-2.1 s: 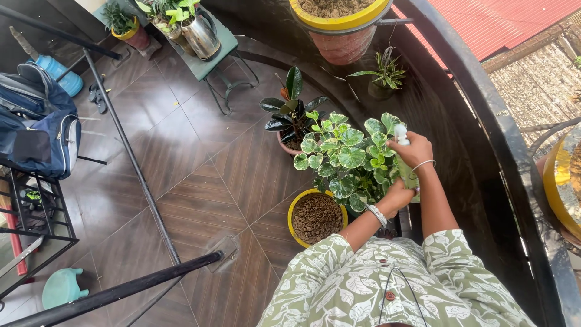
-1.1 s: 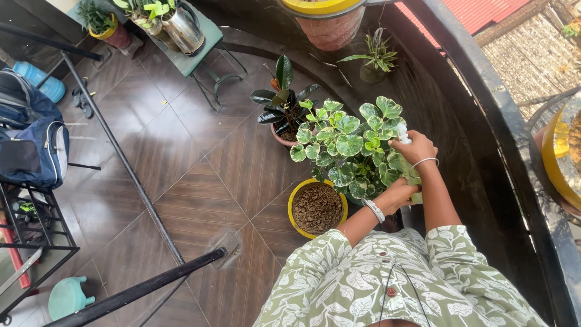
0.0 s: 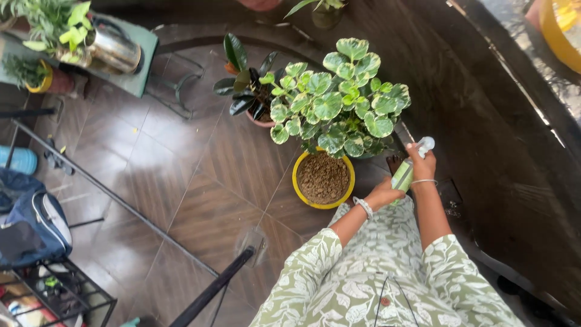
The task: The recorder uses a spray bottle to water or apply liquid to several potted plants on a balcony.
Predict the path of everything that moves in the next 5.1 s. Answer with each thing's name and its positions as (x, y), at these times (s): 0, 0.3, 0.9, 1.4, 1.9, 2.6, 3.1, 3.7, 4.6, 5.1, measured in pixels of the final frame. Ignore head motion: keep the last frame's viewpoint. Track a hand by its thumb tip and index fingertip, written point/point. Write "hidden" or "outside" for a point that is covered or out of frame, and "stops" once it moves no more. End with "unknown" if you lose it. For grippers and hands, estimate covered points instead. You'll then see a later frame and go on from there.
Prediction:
green spray bottle with white nozzle: (409, 166) (401, 169) (393, 169) (394, 188) (394, 194) (396, 198) (392, 193) (403, 183) (408, 179) (419, 157)
left hand: (405, 195)/(400, 183) (398, 193)/(383, 180) (389, 194)/(383, 181) (392, 214)/(386, 190) (393, 218)/(388, 198) (393, 223)/(390, 204) (401, 208)/(399, 193) (411, 210)/(414, 199) (426, 165)/(417, 144) (440, 140)/(429, 126)
right hand: (410, 145)/(413, 144) (403, 144)/(403, 149) (388, 152)/(396, 154) (384, 177)/(396, 171) (382, 183)/(397, 175) (387, 188)/(402, 181) (383, 185)/(405, 170) (397, 172)/(411, 170) (395, 200)/(405, 186) (406, 173)/(420, 164)

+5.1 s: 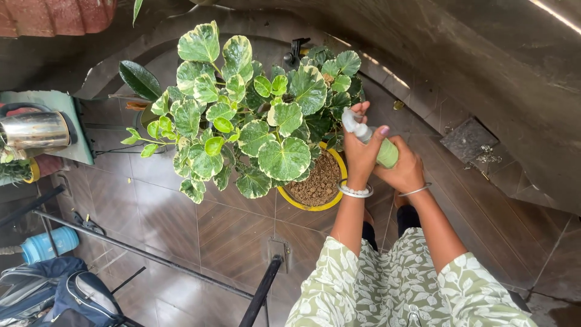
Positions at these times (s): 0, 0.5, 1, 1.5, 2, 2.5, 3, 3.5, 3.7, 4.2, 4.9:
green spray bottle with white nozzle: (375, 144) (376, 136) (377, 128) (381, 124) (378, 122) (386, 115) (386, 115) (389, 112) (387, 113) (385, 113) (377, 135)
left hand: (385, 118)/(364, 102) (383, 115)/(357, 99) (378, 105)/(361, 95) (387, 99)/(370, 93) (378, 101)/(364, 91) (388, 101)/(376, 83) (387, 102)/(372, 84) (392, 98)/(379, 80) (386, 101)/(374, 84) (381, 103)/(371, 90) (381, 125)/(359, 102)
right hand: (372, 164)/(386, 144) (371, 157)/(382, 138) (369, 155)/(381, 135) (372, 151)/(380, 131) (373, 151)/(380, 132) (379, 143)/(388, 124) (383, 142)/(390, 123) (386, 141)/(395, 123) (384, 141)/(392, 125) (380, 141)/(390, 125) (378, 161)/(383, 142)

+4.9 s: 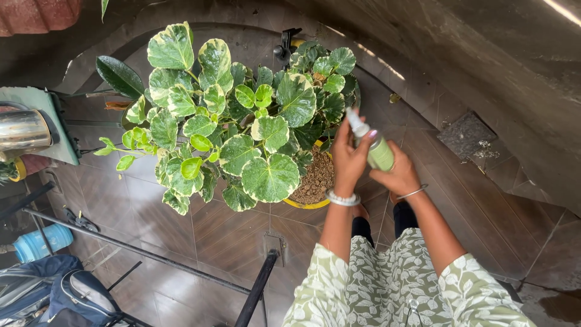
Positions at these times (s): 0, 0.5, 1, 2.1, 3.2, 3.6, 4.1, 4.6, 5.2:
green spray bottle with white nozzle: (372, 144) (367, 180) (359, 182) (346, 184) (368, 178) (357, 180) (358, 182) (384, 169) (375, 149)
left hand: (377, 134)/(354, 109) (363, 175)/(351, 157) (353, 175)/(346, 163) (351, 162)/(333, 156) (381, 160)/(357, 143) (366, 157)/(351, 156) (359, 164)/(349, 153) (355, 171)/(372, 140) (356, 175)/(361, 159)
right hand: (373, 170)/(379, 150) (372, 200)/(375, 182) (365, 200)/(371, 180) (351, 196)/(359, 179) (361, 197)/(371, 180) (354, 198)/(363, 178) (363, 204)/(361, 173) (362, 170)/(380, 141) (358, 129)/(366, 106)

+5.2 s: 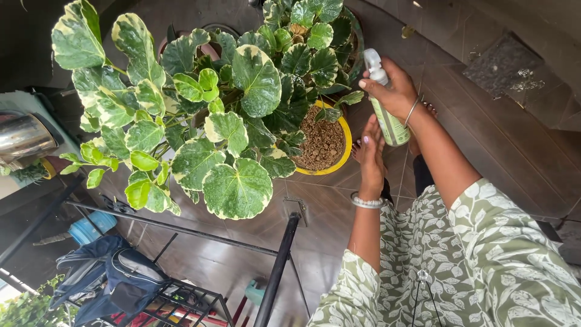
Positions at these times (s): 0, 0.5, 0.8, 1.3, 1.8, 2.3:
left hand: (367, 136)/(374, 116) (367, 128)/(373, 107) (366, 129)/(371, 109) (370, 130)/(373, 110) (404, 140)/(377, 105) (399, 142)/(376, 106)
right hand: (362, 85)/(370, 54) (362, 77)/(366, 62) (351, 81)/(367, 82) (361, 72)/(367, 84) (363, 86)/(376, 61) (366, 95)/(376, 73)

